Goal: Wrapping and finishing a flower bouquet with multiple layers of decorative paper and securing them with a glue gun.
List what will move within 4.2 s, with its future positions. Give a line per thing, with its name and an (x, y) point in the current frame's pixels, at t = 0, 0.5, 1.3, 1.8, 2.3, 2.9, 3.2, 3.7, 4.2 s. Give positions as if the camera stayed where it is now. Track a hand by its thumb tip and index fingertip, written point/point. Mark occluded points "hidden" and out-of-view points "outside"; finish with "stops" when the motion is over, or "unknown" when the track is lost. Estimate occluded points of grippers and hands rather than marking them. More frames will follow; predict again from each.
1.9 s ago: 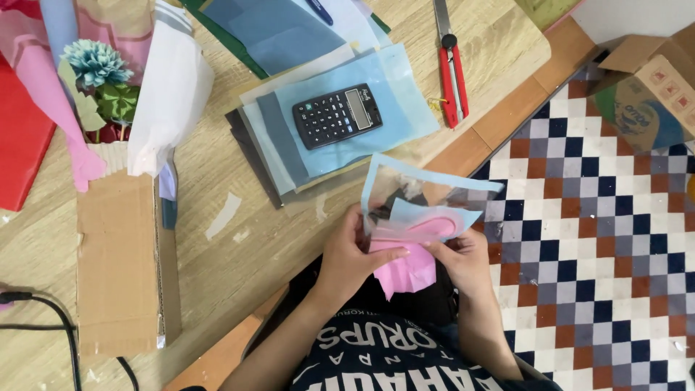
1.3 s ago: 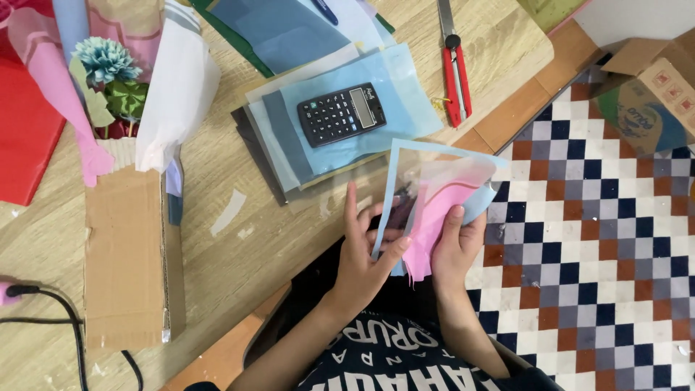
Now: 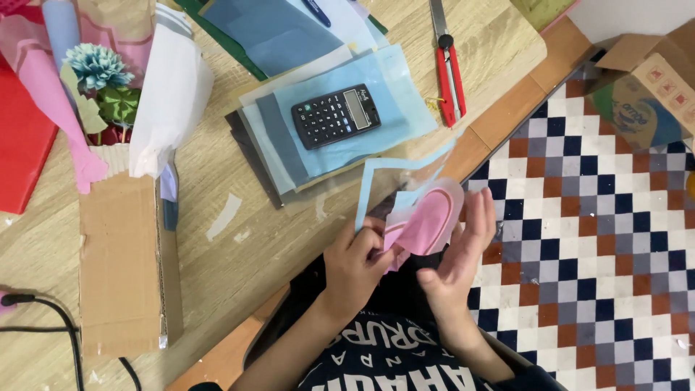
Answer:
pink and blue-edged clear wrapping sheets: (415, 212) (410, 240) (397, 225) (372, 190) (306, 99) (314, 141) (318, 132) (308, 123) (308, 123)
black calculator: (336, 116) (336, 116) (336, 116) (336, 116) (354, 87) (376, 53) (344, 80) (320, 117) (323, 116)
flower bouquet with cardboard base: (119, 165) (119, 165) (119, 165) (119, 165) (119, 165) (119, 165) (119, 165) (119, 165) (112, 177)
white wrapping sheet: (169, 102) (169, 102) (169, 102) (169, 102) (169, 102) (169, 102) (169, 102) (169, 102) (182, 111)
left hand: (394, 236)/(376, 255) (410, 253)/(379, 253) (344, 217)/(344, 216) (329, 221)/(306, 190) (239, 109)/(214, 74) (262, 139)/(251, 102) (274, 110)/(248, 70) (242, 120)/(212, 104) (164, 218)/(72, 194)
right hand: (411, 279)/(481, 194) (421, 224)/(425, 197) (418, 227)/(430, 208) (417, 180)/(429, 172) (378, 93)/(381, 69) (373, 61)/(378, 56) (351, 115)/(353, 57) (330, 149)/(322, 85) (351, 208)/(350, 154)

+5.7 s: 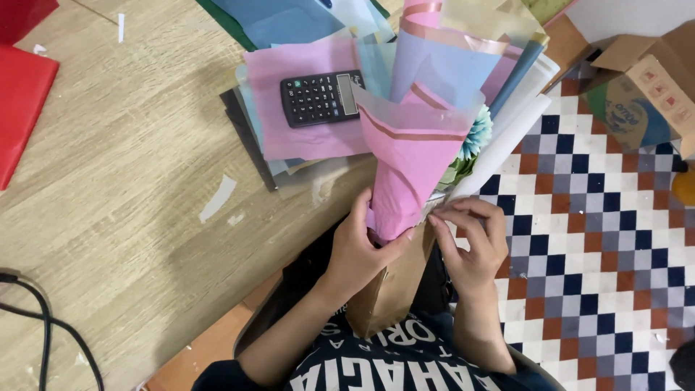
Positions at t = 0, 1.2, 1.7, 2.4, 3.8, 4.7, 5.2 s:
flower bouquet with cardboard base: (426, 174) (318, 152) (321, 143) (317, 148) (321, 152) (320, 151) (314, 148)
red utility knife: hidden (446, 55) (449, 201) (367, 223) (361, 220) (361, 222) (486, 174)
white wrapping sheet: (502, 147) (366, 102) (387, 100) (377, 96) (374, 102) (374, 101) (369, 96)
left hand: (413, 237)/(381, 188) (326, 207)/(291, 172) (329, 197)/(293, 169) (325, 191)/(287, 156) (325, 192)/(292, 164) (325, 192)/(293, 166) (318, 191)/(286, 158)
right hand: (431, 211)/(439, 207) (438, 35)/(455, 33) (433, 203)/(466, 140) (362, 256)/(363, 205) (357, 261)/(359, 217) (357, 263)/(361, 220) (461, 170)/(523, 117)

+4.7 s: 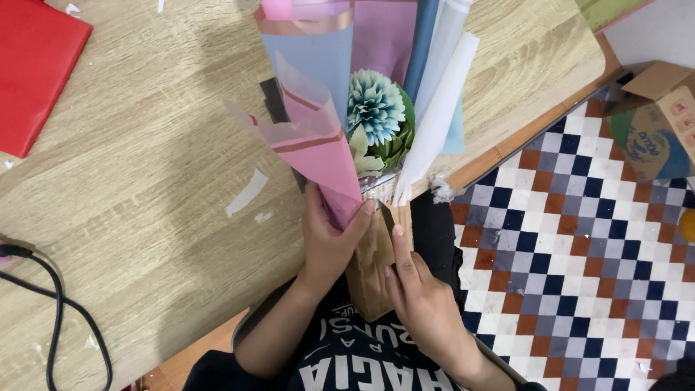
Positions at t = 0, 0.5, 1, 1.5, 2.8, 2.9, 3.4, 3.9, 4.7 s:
flower bouquet with cardboard base: (369, 159) (363, 155) (371, 165) (437, 194) (442, 194) (442, 193) (439, 189) (437, 179) (456, 191)
red utility knife: (393, 234) (541, 206) (490, 59) hidden hidden hidden hidden hidden hidden
white wrapping sheet: (439, 115) (433, 109) (448, 112) (537, 162) (528, 167) (525, 165) (535, 180) (515, 160) (588, 174)
left hand: (371, 204)/(338, 171) (365, 202)/(332, 161) (365, 216)/(338, 169) (431, 253)/(382, 188) (435, 248)/(395, 196) (438, 247)/(397, 192) (423, 242)/(397, 183) (426, 242)/(388, 180) (419, 257)/(391, 199)
right hand: (385, 276)/(398, 234) (515, 197)/(601, 157) (493, 40)/(514, 23) (447, 235)/(456, 228) (444, 231)/(450, 227) (443, 233)/(447, 228) (474, 247)/(480, 248) (475, 216)/(473, 187) (487, 234)/(477, 218)

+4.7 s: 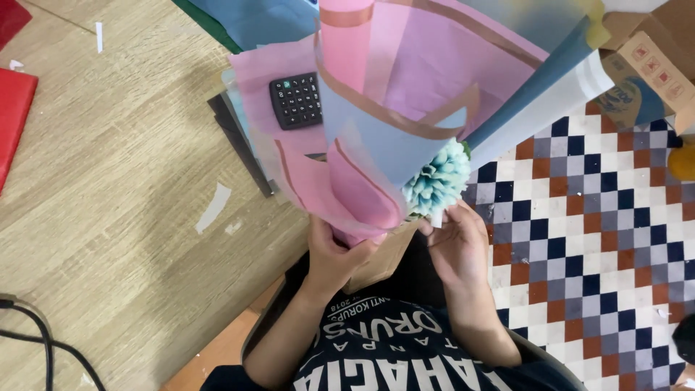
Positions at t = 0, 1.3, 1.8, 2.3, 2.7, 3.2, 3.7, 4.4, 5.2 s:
flower bouquet with cardboard base: (407, 168) (366, 177) (366, 168) (363, 175) (359, 169) (351, 172) (134, 218) (181, 154) (211, 132)
white wrapping sheet: (527, 128) (489, 175) (511, 177) (492, 182) (473, 173) (468, 167) (597, 177) (377, 195) (387, 187)
left hand: (382, 238)/(344, 188) (344, 230)/(329, 239) (342, 208)/(289, 168) (392, 235)/(308, 191) (372, 225)/(316, 167) (382, 238)/(325, 180) (197, 320)/(119, 305) (237, 162)/(134, 102) (447, 219)/(431, 194)
right hand: (449, 204)/(436, 191) (452, 203)/(423, 195) (471, 212)/(443, 201) (439, 223)/(418, 233) (452, 213)/(429, 228) (452, 214)/(431, 224) (551, 219)/(516, 203) (414, 214)/(432, 182) (443, 212)/(491, 186)

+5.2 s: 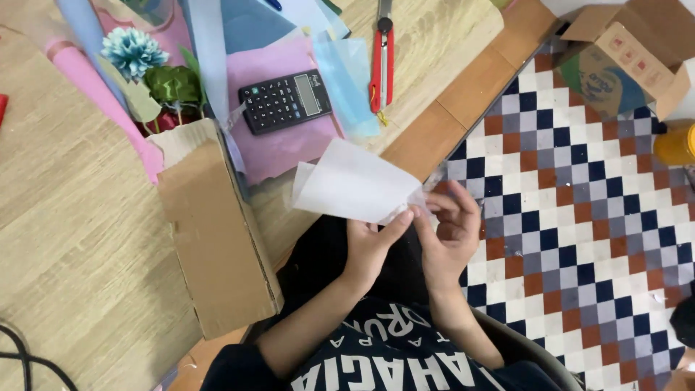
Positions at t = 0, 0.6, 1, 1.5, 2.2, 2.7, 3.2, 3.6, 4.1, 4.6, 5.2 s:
white wrapping sheet: (356, 185) (328, 183) (314, 176) (288, 177) (244, 181) (263, 176) (259, 172) (263, 169) (283, 174) (305, 181) (317, 179)
strip of clear tape: hidden (413, 192) (382, 216) (357, 233) (408, 191) (378, 167) hidden hidden hidden hidden hidden
left hand: (414, 212)/(399, 190) (389, 199)/(356, 175) (379, 193)/(350, 170) (332, 165)/(299, 159) (285, 172)/(257, 165) (304, 173)/(277, 162) (299, 168)/(275, 161) (298, 162)/(275, 153) (319, 175)/(294, 162) (340, 186)/(314, 173) (337, 191)/(314, 165)
right hand: (412, 207)/(457, 178) (401, 199)/(436, 171) (389, 221)/(438, 199) (371, 248)/(407, 224) (415, 180)/(429, 164) (364, 182)/(389, 159) (361, 171)/(377, 163) (363, 169)/(378, 158) (366, 168)/(378, 161) (364, 185)/(396, 158) (370, 174)/(379, 171)

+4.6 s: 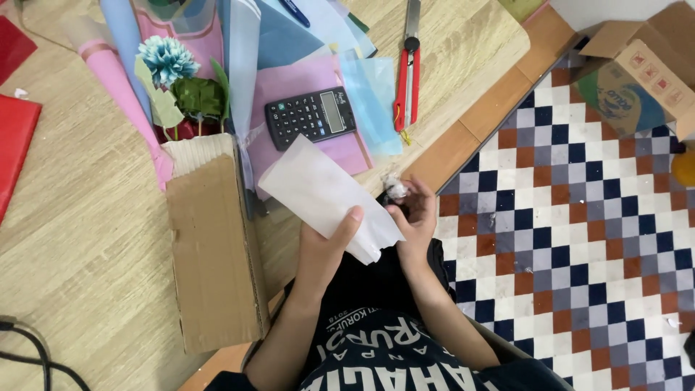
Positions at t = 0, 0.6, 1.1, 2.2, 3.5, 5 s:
white wrapping sheet: (328, 200) (341, 200) (334, 205) (403, 207) (291, 105) (306, 126)
left hand: (365, 208)/(335, 191) (361, 214)/(337, 184) (342, 211)/(316, 177) (367, 216)/(335, 171) (247, 150)/(248, 146) (229, 224)/(99, 185)
right hand: (384, 204)/(417, 177) (389, 190)/(398, 189) (408, 197)/(427, 173) (430, 214)/(426, 220) (313, 134)/(323, 76) (341, 143)/(334, 133)

